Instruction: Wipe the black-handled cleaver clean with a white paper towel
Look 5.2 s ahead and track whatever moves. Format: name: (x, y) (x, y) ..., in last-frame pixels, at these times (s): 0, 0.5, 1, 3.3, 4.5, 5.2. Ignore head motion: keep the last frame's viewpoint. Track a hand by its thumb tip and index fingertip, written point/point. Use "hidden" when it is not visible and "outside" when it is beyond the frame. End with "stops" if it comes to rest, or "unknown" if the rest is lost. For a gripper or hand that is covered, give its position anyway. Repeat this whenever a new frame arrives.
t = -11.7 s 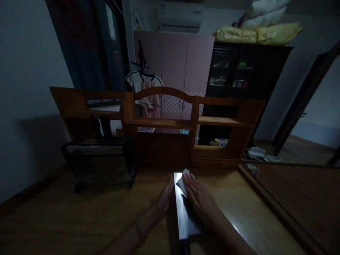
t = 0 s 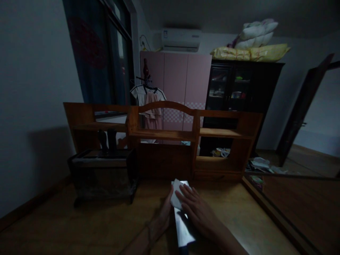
black-handled cleaver: (183, 222) (183, 226) (183, 227) (186, 226) (182, 229) (176, 223)
white paper towel: (178, 193) (182, 189) (185, 195) (193, 202) (184, 188) (182, 193)
left hand: (175, 186)/(187, 190) (175, 188)/(188, 190) (178, 189)/(191, 195) (185, 201)/(188, 198) (177, 189)/(189, 191) (172, 186)/(185, 191)
right hand: (185, 208)/(179, 192) (184, 206)/(183, 188) (189, 202)/(184, 192) (204, 194)/(199, 188) (184, 210)/(182, 190) (176, 225)/(173, 200)

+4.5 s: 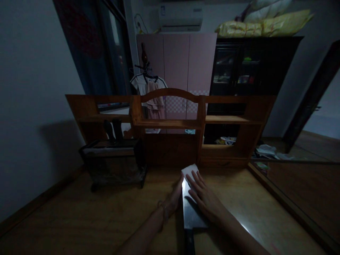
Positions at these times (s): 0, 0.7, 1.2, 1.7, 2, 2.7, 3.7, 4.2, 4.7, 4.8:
black-handled cleaver: (190, 209) (184, 204) (185, 203) (185, 204) (184, 205) (188, 203) (184, 198) (183, 196) (184, 199) (184, 199)
white paper towel: (190, 174) (189, 178) (186, 179) (185, 180) (186, 178) (190, 176) (185, 175) (183, 179) stops
right hand: (191, 193)/(189, 176) (185, 205)/(181, 184) (186, 201)/(181, 185) (185, 200)/(181, 183) (184, 200)/(181, 182) (188, 193)/(190, 175) (187, 195)/(184, 178) (183, 204)/(177, 186) (186, 197)/(181, 183) (186, 197)/(181, 183)

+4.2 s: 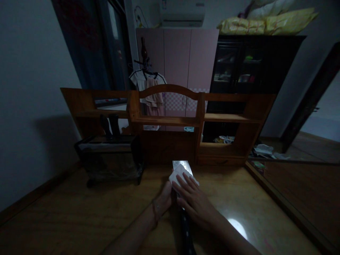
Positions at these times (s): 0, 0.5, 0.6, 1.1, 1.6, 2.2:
black-handled cleaver: (180, 193) (181, 196) (180, 196) (182, 192) (186, 180) (182, 192)
white paper towel: (180, 176) (179, 176) (179, 177) (188, 175) (174, 184) (185, 175)
left hand: (177, 178)/(182, 177) (178, 176)/(185, 176) (178, 174)/(185, 175) (179, 171)/(189, 171) (176, 172)/(184, 177) (176, 173)/(181, 172)
right hand: (180, 201)/(174, 183) (182, 194)/(178, 180) (183, 194)/(178, 180) (188, 188)/(186, 177) (180, 201)/(175, 184) (187, 191)/(184, 176)

